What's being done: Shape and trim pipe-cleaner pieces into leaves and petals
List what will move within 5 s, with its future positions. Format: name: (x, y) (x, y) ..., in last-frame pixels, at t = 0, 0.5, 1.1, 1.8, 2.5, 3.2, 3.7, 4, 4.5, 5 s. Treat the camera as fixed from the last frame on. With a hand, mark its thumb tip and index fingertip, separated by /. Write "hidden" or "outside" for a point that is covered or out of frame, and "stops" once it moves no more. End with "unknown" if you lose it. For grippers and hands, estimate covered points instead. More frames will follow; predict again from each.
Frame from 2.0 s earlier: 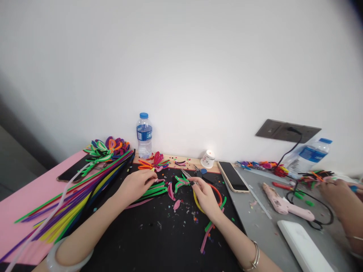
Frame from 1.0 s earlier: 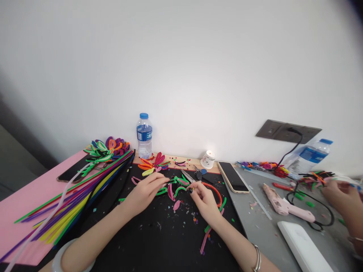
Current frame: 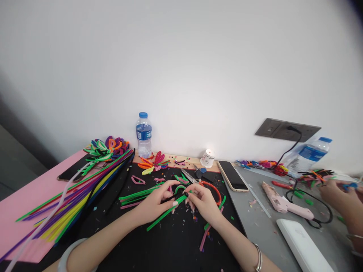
green pipe cleaner: (168, 212) (175, 195) (156, 189) (179, 190) (172, 206) (172, 203) (174, 198) (175, 199) stops
left hand: (177, 202)/(181, 186) (174, 199)/(175, 196) (156, 180)/(156, 177) (164, 185)/(165, 193) (176, 198)/(181, 211) (175, 192)/(173, 205) (175, 193)/(166, 204) stops
right hand: (187, 193)/(186, 193) (189, 193)/(188, 188) (197, 184)/(193, 183) (200, 183)/(199, 181) (197, 190)/(193, 187) (185, 193)/(185, 197) (184, 195)/(189, 202) (184, 195)/(186, 202) stops

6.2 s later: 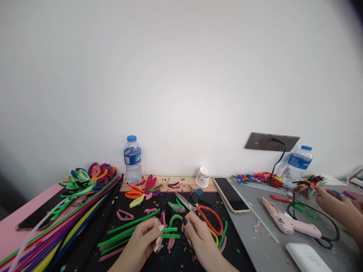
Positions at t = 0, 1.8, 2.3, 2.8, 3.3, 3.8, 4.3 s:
green pipe cleaner: (169, 233) (171, 240) (168, 226) (171, 233) stops
right hand: (184, 220)/(187, 232) (173, 244)/(177, 239) (179, 234)/(178, 237) (178, 233)/(179, 234) (177, 231)/(180, 232) (176, 233)/(179, 235) (173, 239)/(177, 239)

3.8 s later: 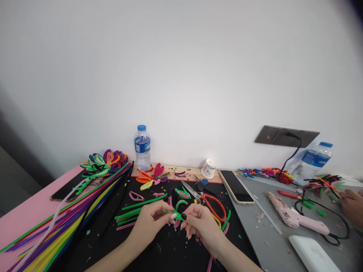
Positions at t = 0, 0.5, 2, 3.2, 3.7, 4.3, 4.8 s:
green pipe cleaner: (178, 215) (176, 215) (179, 219) (181, 214) (184, 202) (183, 202) (174, 215)
straight green pipe cleaner: hidden hidden hidden hidden (158, 199) (158, 190) (153, 203)
left hand: (175, 215)/(174, 214) (175, 209)/(176, 211) (179, 224)/(180, 224) (171, 210)/(174, 213) (156, 199)/(161, 199) (155, 193)/(160, 186) (176, 212)/(181, 214)
right hand: (182, 215)/(185, 217) (180, 219)/(183, 220) (184, 211)/(190, 227) (186, 208)/(192, 225) (194, 199)/(197, 215) (193, 200)/(196, 217) (183, 214)/(183, 231)

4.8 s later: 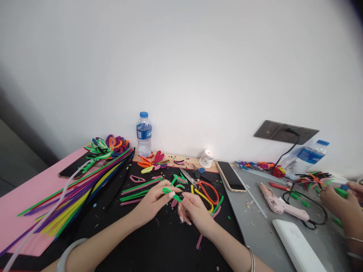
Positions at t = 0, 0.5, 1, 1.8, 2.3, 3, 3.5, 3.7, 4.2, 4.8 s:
green pipe cleaner: (172, 195) (174, 202) (174, 193) (173, 195) (172, 198) (170, 193) (172, 196) (173, 199) (176, 205) (178, 209)
straight green pipe cleaner: (153, 184) (146, 198) stops
left hand: (174, 192)/(179, 195) (179, 199)/(174, 214) (174, 193)/(180, 193) (172, 197)/(180, 187) (174, 193)/(180, 197) (172, 191)/(176, 201) (170, 190)/(168, 205) (172, 195)/(170, 210) (170, 213)/(166, 224) (173, 216)/(169, 225)
right hand: (180, 195)/(180, 208) (181, 195)/(180, 199) (180, 198)/(177, 202) (177, 201)/(177, 205) (176, 205)/(176, 206) (177, 204)/(177, 205) (180, 202)/(179, 200) (180, 200)/(180, 198) (177, 199)/(182, 208) (180, 196)/(183, 200)

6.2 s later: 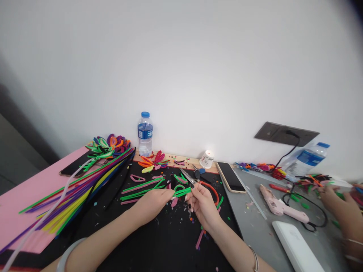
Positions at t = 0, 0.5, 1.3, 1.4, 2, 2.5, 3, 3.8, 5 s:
green pipe cleaner: (182, 192) (181, 193) (179, 192) (179, 190) (176, 192) (179, 216) (182, 205) (180, 208) (183, 204)
left hand: (169, 197)/(174, 202) (168, 194)/(170, 203) (174, 192)/(171, 207) (173, 191)/(170, 205) (174, 187)/(170, 200) (178, 207)/(167, 217) (177, 201)/(171, 211) (179, 203)/(172, 211) (180, 203)/(175, 212)
right hand: (192, 186)/(195, 192) (190, 187)/(193, 192) (185, 191)/(186, 197) (185, 191)/(186, 197) (183, 202)/(181, 208) (177, 209)/(178, 206) (179, 206)/(180, 213) (178, 207)/(179, 215) (179, 199)/(184, 208)

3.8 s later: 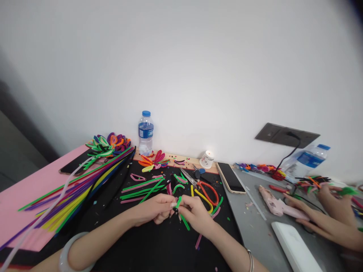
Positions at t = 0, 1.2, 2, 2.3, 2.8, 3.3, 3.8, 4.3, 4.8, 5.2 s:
green pipe cleaner: (180, 208) (183, 204) (180, 200) (183, 206) (183, 206) (182, 202) (177, 192) (178, 200) (177, 201) (175, 197)
left hand: (179, 203)/(171, 211) (180, 203)/(174, 213) (176, 198)/(173, 208) (176, 198)/(172, 206) (178, 205)/(173, 214) (180, 206)/(172, 216) (176, 196)/(176, 206) (180, 203)/(179, 208) (182, 204)/(179, 202) (179, 198)/(177, 197)
right hand: (178, 207)/(179, 215) (179, 199)/(184, 208) (183, 193)/(183, 197) (179, 204)/(179, 199) (179, 205)/(179, 212) (178, 202)/(181, 211) (183, 194)/(187, 201) (185, 193)/(187, 201) (183, 193)/(186, 197) (175, 210)/(179, 209)

